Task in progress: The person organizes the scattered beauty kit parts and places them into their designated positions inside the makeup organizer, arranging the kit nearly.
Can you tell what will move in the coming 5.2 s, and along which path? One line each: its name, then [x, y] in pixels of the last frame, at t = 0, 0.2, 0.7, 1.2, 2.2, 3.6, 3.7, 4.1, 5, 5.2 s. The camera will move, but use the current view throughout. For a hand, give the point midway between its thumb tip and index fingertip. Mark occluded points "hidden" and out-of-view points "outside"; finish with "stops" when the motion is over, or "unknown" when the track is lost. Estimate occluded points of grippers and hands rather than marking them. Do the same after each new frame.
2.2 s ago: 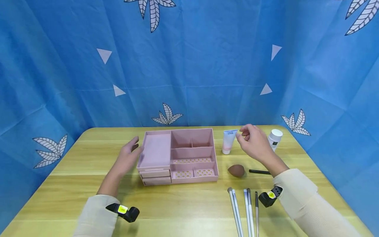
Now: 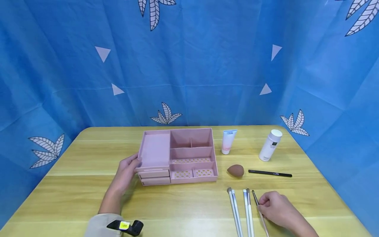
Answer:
beige makeup brush with dark tip: [260, 213] [260, 212] [261, 212] [262, 210] [227, 184] [169, 147] [166, 146] [154, 146] [145, 147] [145, 147]
right hand: [258, 205] [258, 205] [259, 206] [259, 205] [228, 181] [171, 140] [168, 138] [158, 136] [150, 140] [150, 142]

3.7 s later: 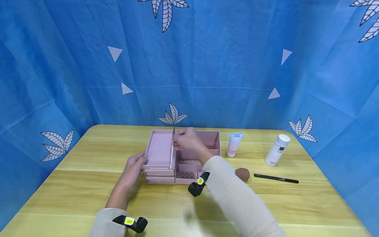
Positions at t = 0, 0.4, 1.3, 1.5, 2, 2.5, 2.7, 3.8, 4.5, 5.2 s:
beige makeup brush with dark tip: [172, 146] [160, 146] [152, 146] stops
right hand: [174, 139] [164, 136] [156, 140] [156, 141] [156, 142] [160, 141] [162, 138] [207, 152] [233, 172] [253, 193]

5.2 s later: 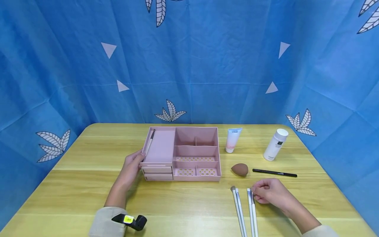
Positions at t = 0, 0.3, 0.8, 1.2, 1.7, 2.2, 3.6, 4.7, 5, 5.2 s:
white makeup brush with brown bristles: [254, 214] [254, 214] [257, 213] [259, 212] [263, 212] [263, 210] [219, 172] [174, 150] [165, 144] [161, 143]
right hand: [252, 189] [254, 197] [254, 199] [256, 198] [259, 196] [260, 195] [218, 154] [176, 135] [169, 130] [166, 129]

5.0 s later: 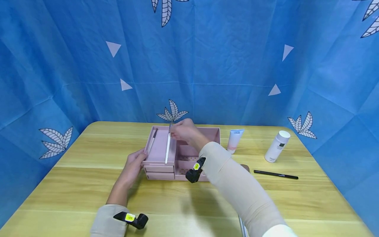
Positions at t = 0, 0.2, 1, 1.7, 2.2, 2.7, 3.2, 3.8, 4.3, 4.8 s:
white makeup brush with brown bristles: [168, 143] [164, 142] [156, 143] stops
right hand: [171, 130] [168, 129] [165, 129] [162, 133] [161, 135] [163, 135] [164, 135] [179, 137] [201, 142] [222, 153]

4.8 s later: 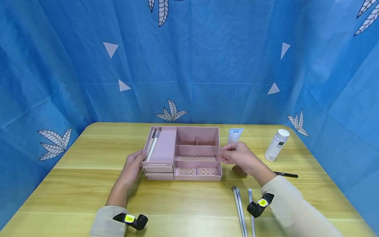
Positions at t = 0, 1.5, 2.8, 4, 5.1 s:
pale blue makeup brush with white bristles: [252, 218] [252, 218] [258, 214] [230, 181] [182, 146]
right hand: [221, 152] [253, 198] [253, 202] [225, 167] [183, 137]

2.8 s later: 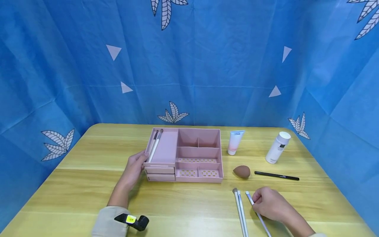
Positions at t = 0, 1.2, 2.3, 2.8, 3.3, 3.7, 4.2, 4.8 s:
pale blue makeup brush with white bristles: [259, 215] [230, 184] [183, 148] [169, 142] [162, 143] [161, 145] stops
right hand: [254, 204] [226, 169] [184, 139] [171, 133] [166, 134] [167, 137] stops

